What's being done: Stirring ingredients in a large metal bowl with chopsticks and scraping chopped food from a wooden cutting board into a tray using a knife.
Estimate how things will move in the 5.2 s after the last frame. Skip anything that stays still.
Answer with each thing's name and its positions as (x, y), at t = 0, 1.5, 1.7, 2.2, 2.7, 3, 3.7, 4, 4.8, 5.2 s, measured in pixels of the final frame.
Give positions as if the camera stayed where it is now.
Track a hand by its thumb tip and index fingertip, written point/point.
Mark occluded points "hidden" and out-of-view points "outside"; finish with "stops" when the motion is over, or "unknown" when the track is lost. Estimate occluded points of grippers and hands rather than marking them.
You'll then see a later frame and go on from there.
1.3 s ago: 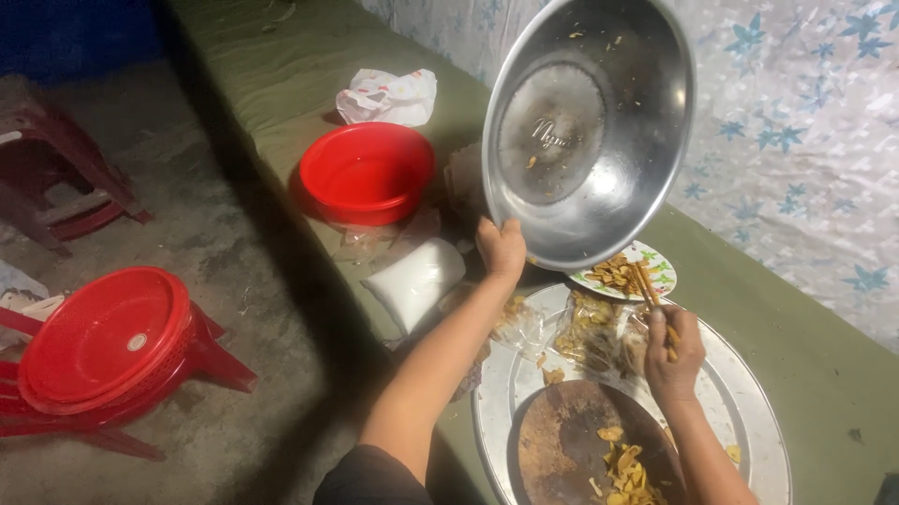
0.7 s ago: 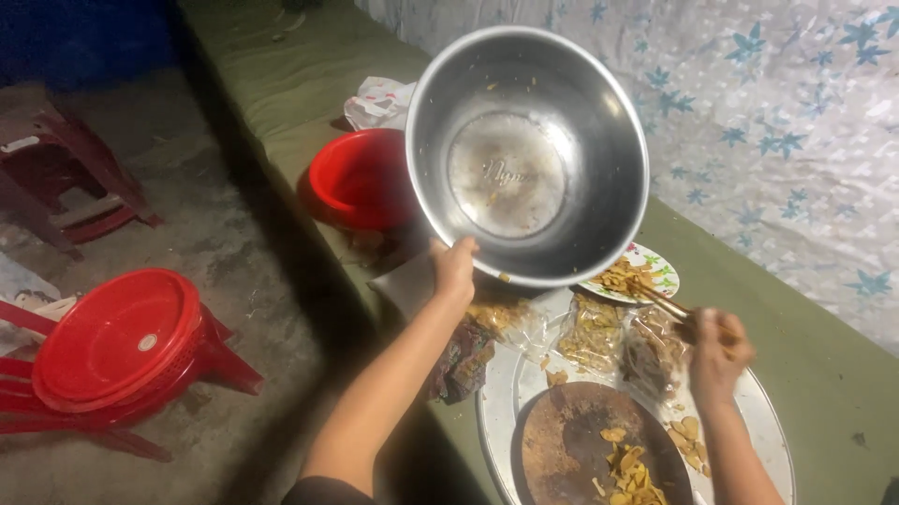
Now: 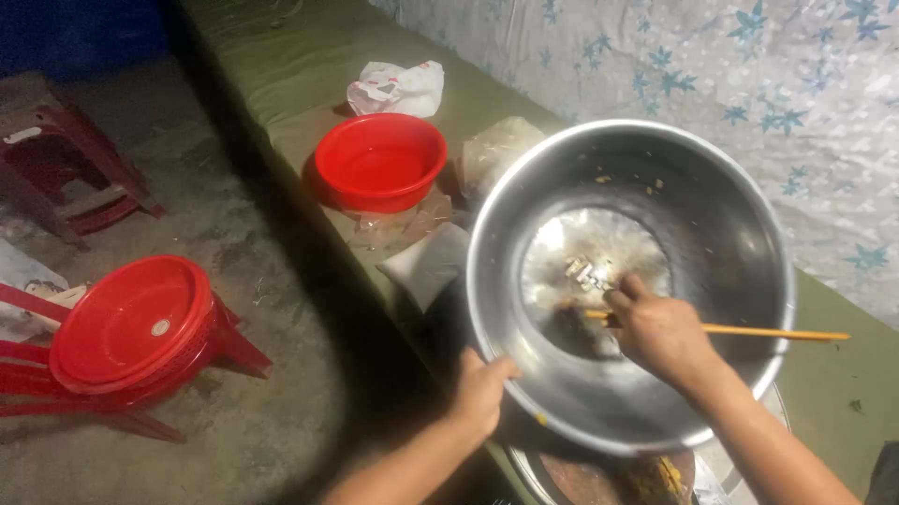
large steel bowl: (627, 288) (695, 332) (686, 323) (701, 335) (715, 334) (715, 329) (683, 307) (678, 303) (567, 231) (472, 196)
pair of wooden chopsticks: (719, 328) (715, 359) (717, 378) (717, 385) (653, 313) (725, 384) (785, 410) (738, 396) (725, 271) (693, 226)
left hand: (513, 367)/(496, 355) (569, 410)/(541, 387) (566, 407)/(543, 392) (578, 416)/(550, 394) (587, 417)/(552, 392) (587, 412)/(561, 398) (572, 399)/(518, 382) (569, 398)/(541, 389) (496, 348)/(489, 342) (432, 333)/(423, 344)
right hand: (620, 320)/(623, 313) (635, 343)/(628, 341) (635, 362)/(629, 353) (646, 351)/(636, 347) (653, 345)/(638, 306) (655, 348)/(642, 338) (664, 367)/(660, 359) (664, 366)/(646, 351) (707, 295)/(703, 280) (683, 245)/(674, 238)

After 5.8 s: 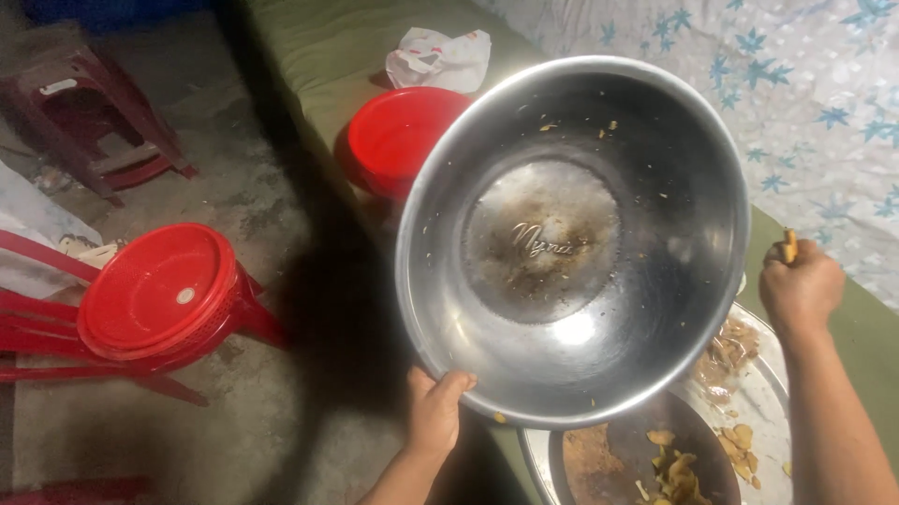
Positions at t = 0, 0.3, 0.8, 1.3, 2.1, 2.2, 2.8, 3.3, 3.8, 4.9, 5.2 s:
large steel bowl: (570, 241) (644, 283) (847, 494) outside outside outside outside outside outside outside outside
pair of wooden chopsticks: (789, 248) outside (838, 430) (834, 436) (892, 480) (896, 479) outside outside outside outside outside
left hand: (471, 379)/(463, 384) (499, 401)/(495, 399) (581, 490)/(566, 465) outside/(590, 500) outside/(588, 490) outside/(591, 503) (605, 440)/(583, 410) (796, 405)/(759, 372) outside outside outside
right hand: (785, 246)/(782, 261) (894, 305)/(886, 308) (730, 365)/(726, 354) (730, 378)/(725, 378) (788, 408)/(778, 404) (791, 407)/(780, 405) outside outside outside outside outside

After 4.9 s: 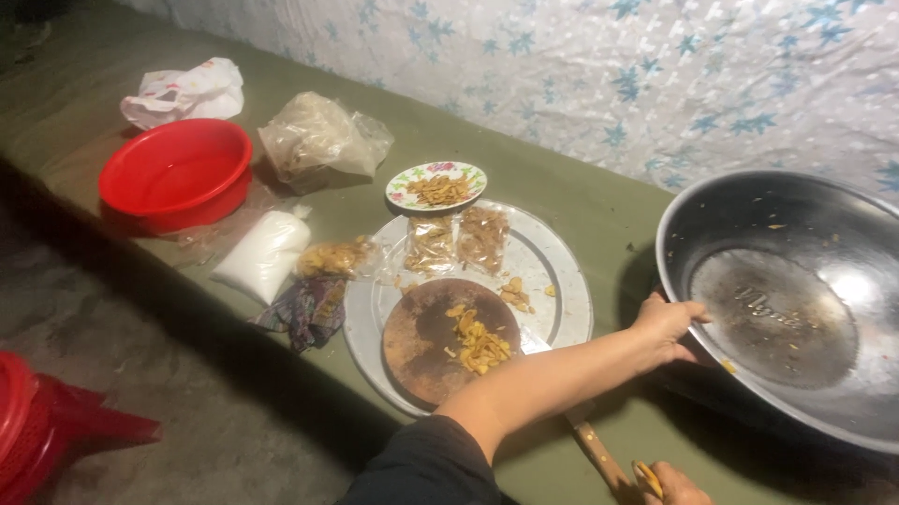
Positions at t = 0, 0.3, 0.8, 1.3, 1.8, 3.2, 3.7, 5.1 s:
large steel bowl: (801, 306) (774, 302) (690, 267) stops
pair of wooden chopsticks: (649, 478) (664, 478) (660, 441) (656, 392) (596, 360) (585, 335) (594, 339) (604, 372)
left hand: (706, 311)/(681, 299) (691, 290)/(640, 274) (484, 250)/(484, 234) (474, 326)/(457, 336) (457, 321)/(447, 334) (461, 328)/(457, 334) (460, 329)/(457, 332) (460, 335)/(466, 323)

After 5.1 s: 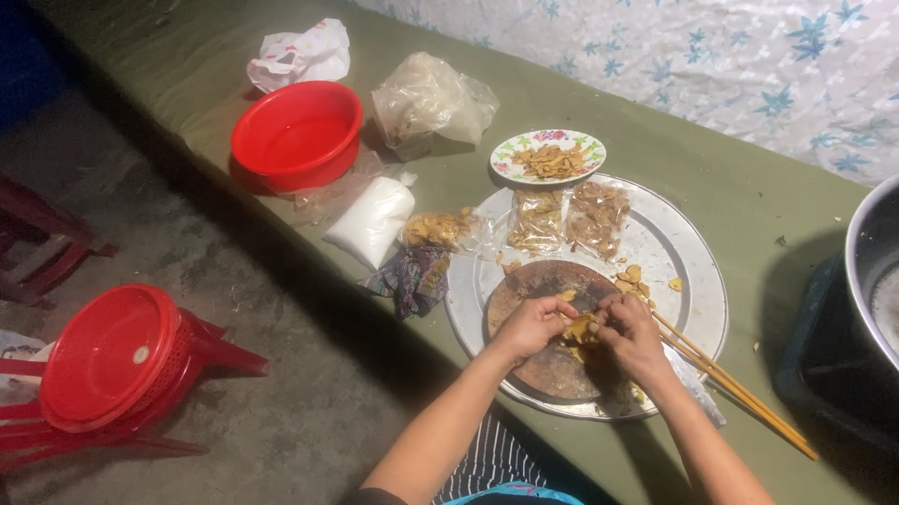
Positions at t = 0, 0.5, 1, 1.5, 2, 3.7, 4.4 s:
left hand: (571, 326)/(579, 314) (572, 322)/(573, 317) (560, 323)/(568, 312) (565, 324)/(572, 305) (595, 328)/(582, 319) (578, 321)/(579, 332) (569, 320)/(560, 328)
right hand: (591, 327)/(599, 326) (626, 337)/(632, 325) (607, 322)/(612, 319) (611, 316)/(616, 305) (696, 431)/(702, 402) (742, 485)/(730, 465) (720, 478)/(714, 460)

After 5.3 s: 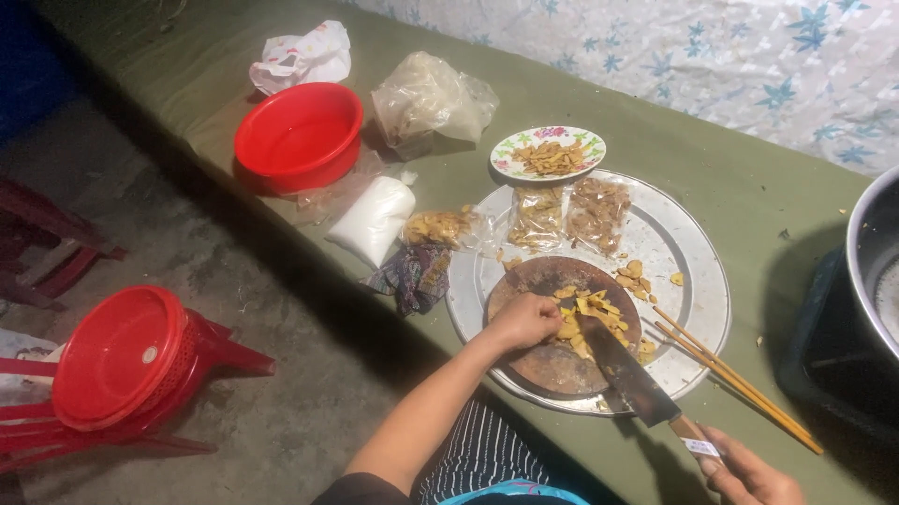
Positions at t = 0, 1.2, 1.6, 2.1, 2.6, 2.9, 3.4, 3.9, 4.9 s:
kitchen knife with wooden handle: (643, 393) (612, 384) (614, 385) (621, 385) (620, 391) (613, 388) (607, 402) (611, 413) (602, 397)
yellow food slice: hidden (543, 343) (518, 318) (537, 333) (558, 345) stops
left hand: (560, 322)/(559, 332) (545, 347)/(534, 352) (512, 318)/(510, 321) (535, 331)/(537, 324) (543, 340)/(547, 355) (554, 351)/(551, 348) stops
right hand: (705, 463)/(705, 431) (673, 463)/(671, 427) (675, 464)/(673, 427) (682, 458)/(676, 420) (682, 475)/(669, 415) (677, 472)/(662, 416) (674, 485)/(648, 428) outside/(642, 442) (654, 485)/(636, 420)

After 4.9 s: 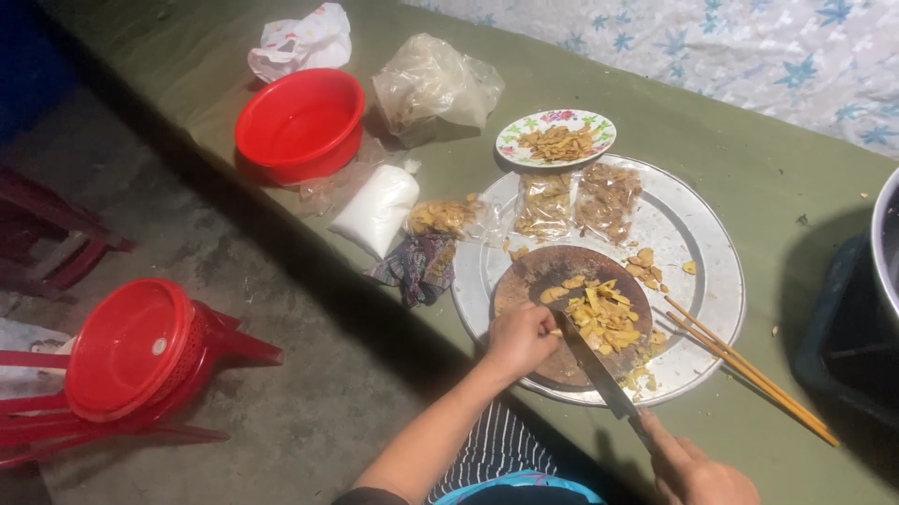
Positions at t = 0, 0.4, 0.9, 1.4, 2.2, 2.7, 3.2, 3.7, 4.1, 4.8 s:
kitchen knife with wooden handle: (607, 387) (675, 370) (662, 385) (635, 380) (624, 387) (613, 382) stops
yellow food slice: (553, 293) (553, 293) (554, 293) (555, 293) (550, 314) stops
left hand: (557, 337)/(553, 339) (562, 334)/(560, 333) (565, 303)/(562, 316) (549, 302)/(545, 301) (542, 323)/(548, 303) (535, 318)/(536, 327) (538, 326)/(542, 331) (547, 332)/(537, 338) (553, 321)/(545, 327) (548, 323)/(547, 316)
right hand: (658, 473)/(641, 409) (735, 464)/(734, 414) (716, 466)/(714, 423) (692, 460)/(689, 415) (676, 461)/(671, 416) (666, 462)/(653, 415) (658, 459)/(639, 405) (671, 460)/(652, 404) (668, 456)/(650, 401) (658, 453)/(635, 397)

